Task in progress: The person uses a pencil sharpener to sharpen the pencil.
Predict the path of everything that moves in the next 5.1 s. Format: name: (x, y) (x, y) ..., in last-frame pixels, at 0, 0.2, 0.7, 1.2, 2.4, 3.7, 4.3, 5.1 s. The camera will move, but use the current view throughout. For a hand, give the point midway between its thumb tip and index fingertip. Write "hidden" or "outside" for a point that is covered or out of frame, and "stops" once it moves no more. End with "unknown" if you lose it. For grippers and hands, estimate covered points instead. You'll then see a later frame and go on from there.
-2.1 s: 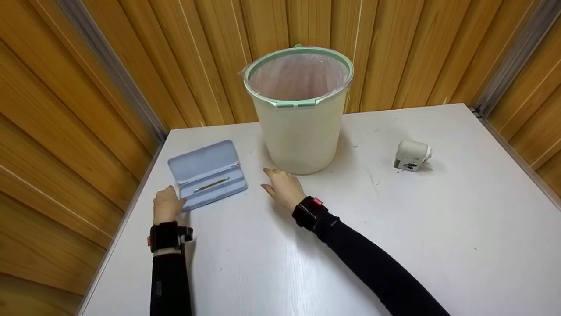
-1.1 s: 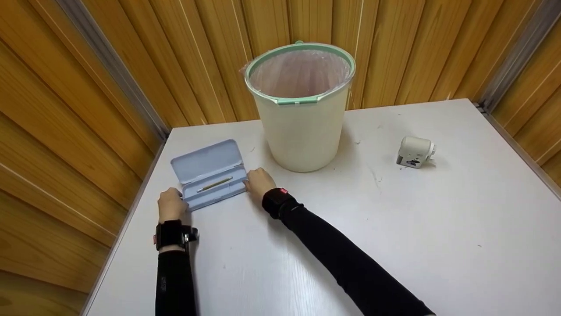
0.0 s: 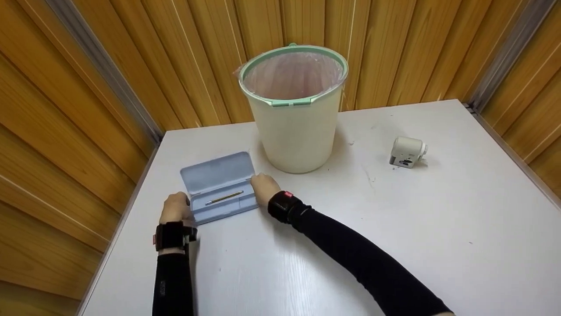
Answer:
light blue pencil case: (219, 188) (223, 190) (243, 196) (269, 197) (301, 200) stops
wooden pencil: (224, 197) (228, 200) (247, 206) (271, 207) (302, 212) (302, 211) (299, 204) (297, 201)
left hand: (193, 216) (197, 221) (217, 225) (241, 223) (271, 225) (300, 217) (296, 210) (290, 205)
right hand: (263, 190) (267, 194) (287, 204) (309, 209) (345, 214) (349, 218) (348, 218) (362, 182)

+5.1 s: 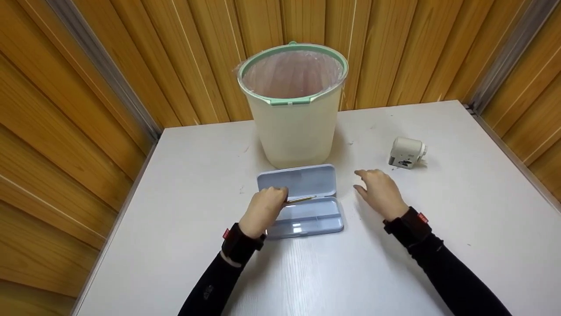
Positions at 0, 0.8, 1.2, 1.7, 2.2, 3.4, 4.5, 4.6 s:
wooden pencil: (295, 201) (295, 201) (294, 201) (293, 201) (293, 201) (295, 197) (342, 193) (346, 193)
white hand-crank pencil sharpener: (406, 153) (404, 153) (405, 153) (404, 153) (402, 162) (382, 196) stops
left hand: (288, 205) (288, 205) (289, 205) (288, 206) (287, 205) (291, 202) (335, 195) (338, 194)
right hand: (361, 183) (404, 146) (408, 148) (408, 150) (404, 159) (386, 196) stops

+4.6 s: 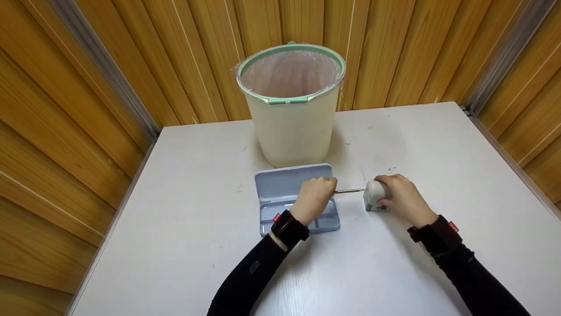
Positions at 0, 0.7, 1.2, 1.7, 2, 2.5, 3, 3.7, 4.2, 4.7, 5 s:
left hand: (335, 193) (337, 195) (343, 198) (348, 196) (354, 198) (382, 196) (382, 191) (380, 191) (382, 195) stops
right hand: (383, 194) (378, 197) (374, 198) (373, 198) (374, 198) (390, 200) (394, 203) (396, 211) (403, 219) (405, 216) (406, 210)

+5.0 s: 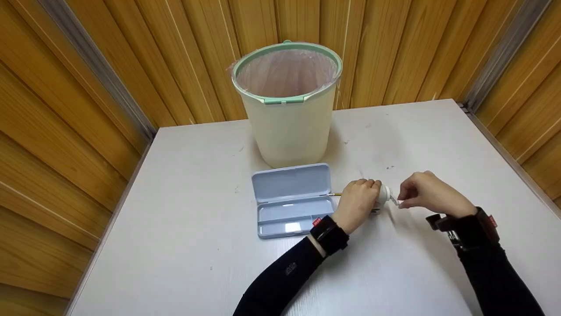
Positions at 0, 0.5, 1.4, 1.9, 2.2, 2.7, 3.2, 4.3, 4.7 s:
right hand: (405, 210) (404, 201) (403, 192) (402, 190) (400, 186) (392, 178) (389, 186) (392, 207) (395, 214)

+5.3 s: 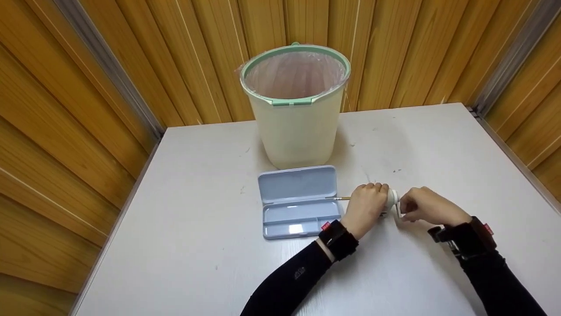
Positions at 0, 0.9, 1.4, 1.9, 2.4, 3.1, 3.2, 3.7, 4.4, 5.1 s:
right hand: (408, 223) (411, 215) (410, 198) (407, 191) (404, 184) (400, 182) (399, 183) (399, 185) (399, 201) (401, 207)

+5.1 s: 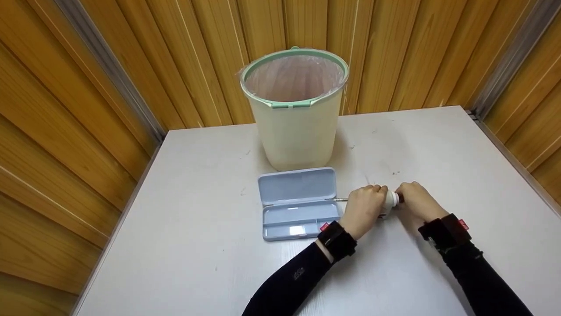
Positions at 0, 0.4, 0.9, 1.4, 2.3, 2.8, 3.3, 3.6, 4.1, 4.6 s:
right hand: (400, 208) (399, 213) (404, 223) (407, 223) (408, 215) (410, 204) (406, 191) (404, 187) (401, 184) (399, 184)

